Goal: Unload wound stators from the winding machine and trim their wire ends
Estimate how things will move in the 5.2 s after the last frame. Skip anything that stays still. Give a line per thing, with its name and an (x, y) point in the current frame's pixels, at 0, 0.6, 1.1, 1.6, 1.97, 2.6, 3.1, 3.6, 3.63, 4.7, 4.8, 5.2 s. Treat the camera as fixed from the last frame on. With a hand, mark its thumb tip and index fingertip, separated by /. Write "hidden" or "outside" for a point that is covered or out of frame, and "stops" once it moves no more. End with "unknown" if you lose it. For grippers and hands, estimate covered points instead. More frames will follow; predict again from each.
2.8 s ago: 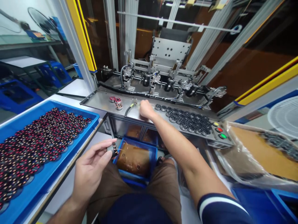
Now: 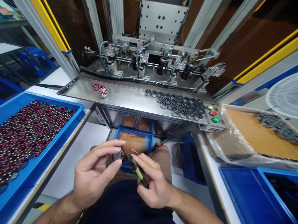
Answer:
green and black wire cutters: (138, 171) (141, 162) (148, 180) (144, 183) (144, 183) (144, 181) (135, 135) (123, 91) (123, 91) (125, 92) stops
copper-wound stator: (119, 153) (123, 158) (122, 153) (122, 157) (122, 158) (122, 158) (82, 157) (27, 164) (30, 164) hidden hidden hidden
red-wound stator: (95, 86) (95, 86) (95, 86) (95, 86) (95, 86) (95, 86) (95, 86) (95, 86) (95, 86) (86, 84) (83, 83) (94, 145)
left hand: (118, 159)/(119, 152) (120, 165)/(124, 158) (119, 156)/(123, 150) (115, 161)/(119, 155) (114, 165)/(115, 157) (114, 166)/(116, 159) (79, 164)/(70, 150) (30, 166)/(29, 159) (33, 164)/(32, 158) (96, 83)/(91, 76) (92, 86)/(81, 74) (94, 153)/(75, 129)
right hand: (141, 183)/(130, 155) (143, 175)/(133, 152) (155, 201)/(137, 175) (151, 207)/(136, 196) (155, 212)/(141, 204) (152, 205)/(140, 196) (139, 143)/(129, 126) (123, 95)/(125, 90) (123, 95)/(125, 91) (123, 96)/(126, 92) (123, 95)/(125, 92) (104, 133)/(111, 130)

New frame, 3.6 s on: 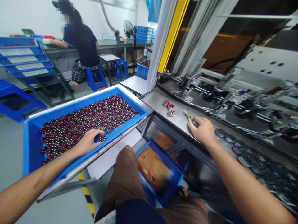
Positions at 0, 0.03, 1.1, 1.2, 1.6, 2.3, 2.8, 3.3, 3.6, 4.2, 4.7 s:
green and black wire cutters: (191, 119) (190, 119) (195, 122) (195, 122) (204, 127) stops
red-wound stator: (166, 103) (166, 103) (162, 100) (164, 101) (175, 170) (194, 201) (197, 204) (194, 209) (197, 212) (199, 209) (194, 209)
left hand: (103, 140)/(104, 134) (104, 140)/(105, 134) (173, 103)/(169, 96) (175, 107)/(168, 93) (176, 179)/(194, 159) (205, 221)/(223, 189) (199, 217)/(223, 198) outside/(214, 192) outside/(220, 203) outside/(221, 209) outside/(212, 207)
right hand: (190, 123)/(192, 118) (189, 123)/(191, 119) (191, 124)/(194, 122) (192, 124)/(195, 122) (210, 175)/(200, 168) outside/(202, 221) outside outside outside outside outside

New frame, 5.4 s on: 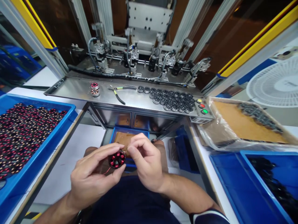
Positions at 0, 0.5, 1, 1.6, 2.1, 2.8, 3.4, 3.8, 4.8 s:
red-wound stator: (117, 159) (112, 154) (113, 157) (108, 161) (115, 167) (117, 163) (120, 151) (119, 164) (123, 158)
left hand: (119, 164)/(119, 148) (119, 159)/(114, 142) (118, 162)/(116, 145) (116, 165)/(115, 149) (122, 173)/(122, 152) (125, 169)/(114, 152) (104, 165)/(121, 147) (99, 176)/(106, 153) (123, 167)/(114, 149)
right hand: (128, 148)/(129, 152) (127, 155)/(130, 160) (128, 154)/(128, 159) (126, 166)/(120, 166) (119, 188)/(118, 173) (133, 165)/(128, 164) (131, 157)/(129, 159) (129, 162)/(128, 163) (131, 149)/(132, 159)

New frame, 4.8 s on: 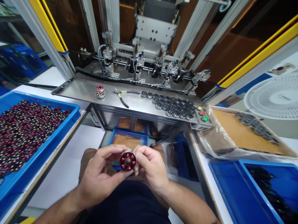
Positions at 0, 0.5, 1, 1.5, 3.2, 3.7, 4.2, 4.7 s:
red-wound stator: (128, 161) (132, 166) (132, 161) (132, 158) (117, 154) (125, 152) (124, 148) (128, 158)
left hand: (126, 170)/(120, 151) (128, 169)/(138, 162) (128, 167)/(133, 158) (121, 175)/(118, 147) (121, 170)/(119, 142) (123, 162)/(123, 146) (122, 161)/(122, 143) (129, 168)/(128, 145)
right hand: (136, 152)/(136, 162) (142, 169)/(139, 168) (139, 174)/(141, 157) (142, 158)/(142, 161) (139, 150)/(133, 155) (140, 152)/(138, 156) (135, 157)/(125, 164) (133, 162)/(134, 149)

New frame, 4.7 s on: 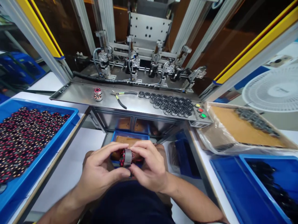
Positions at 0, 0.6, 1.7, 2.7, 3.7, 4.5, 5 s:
green and black wire cutters: (119, 95) (119, 95) (119, 95) (121, 99) (134, 171) (133, 172) (136, 168)
red-wound stator: (126, 158) (124, 157) (119, 162) (98, 149) (115, 149) (114, 150) (116, 153)
left hand: (127, 169)/(126, 146) (125, 165)/(126, 150) (115, 173)/(120, 159) (99, 156)/(95, 140) (117, 154)/(115, 139) (112, 155)/(113, 148) (114, 160)/(116, 152)
right hand: (131, 162)/(131, 149) (136, 156)/(137, 160) (129, 146)/(132, 149) (122, 101)/(125, 99) (133, 186)/(126, 157) (137, 184)/(127, 155) (139, 181)/(129, 155)

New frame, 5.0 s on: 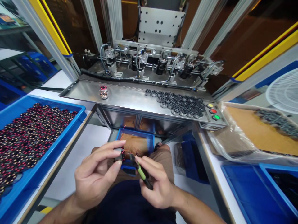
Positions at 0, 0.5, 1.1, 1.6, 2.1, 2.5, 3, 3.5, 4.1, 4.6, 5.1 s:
green and black wire cutters: (140, 170) (141, 173) (151, 180) (144, 182) (144, 180) (146, 167) (124, 92) (120, 93) (119, 92) (122, 92) (122, 92)
red-wound stator: (119, 154) (122, 158) (122, 155) (121, 155) (122, 156) (121, 156) (88, 157) (14, 177) hidden hidden hidden
copper-wound stator: (104, 95) (104, 95) (104, 95) (104, 95) (104, 95) (104, 95) (104, 95) (104, 95) (104, 95) (102, 95) (89, 108)
left hand: (117, 161)/(119, 154) (120, 165)/(123, 158) (120, 159)/(122, 150) (115, 163)/(117, 155) (115, 163)/(116, 154) (116, 160)/(120, 153) (83, 163)/(85, 149) (21, 178)/(18, 170) (45, 134)/(39, 125) (106, 92)/(103, 88) (94, 115)/(71, 96)
right hand: (143, 184)/(133, 157) (144, 184)/(133, 157) (158, 201)/(142, 166) (156, 211)/(137, 168) (153, 207)/(133, 176) (150, 190)/(138, 159) (130, 103)/(129, 90) (123, 96)/(125, 92) (123, 96)/(125, 93) (123, 96)/(126, 93) (122, 95)/(124, 91)

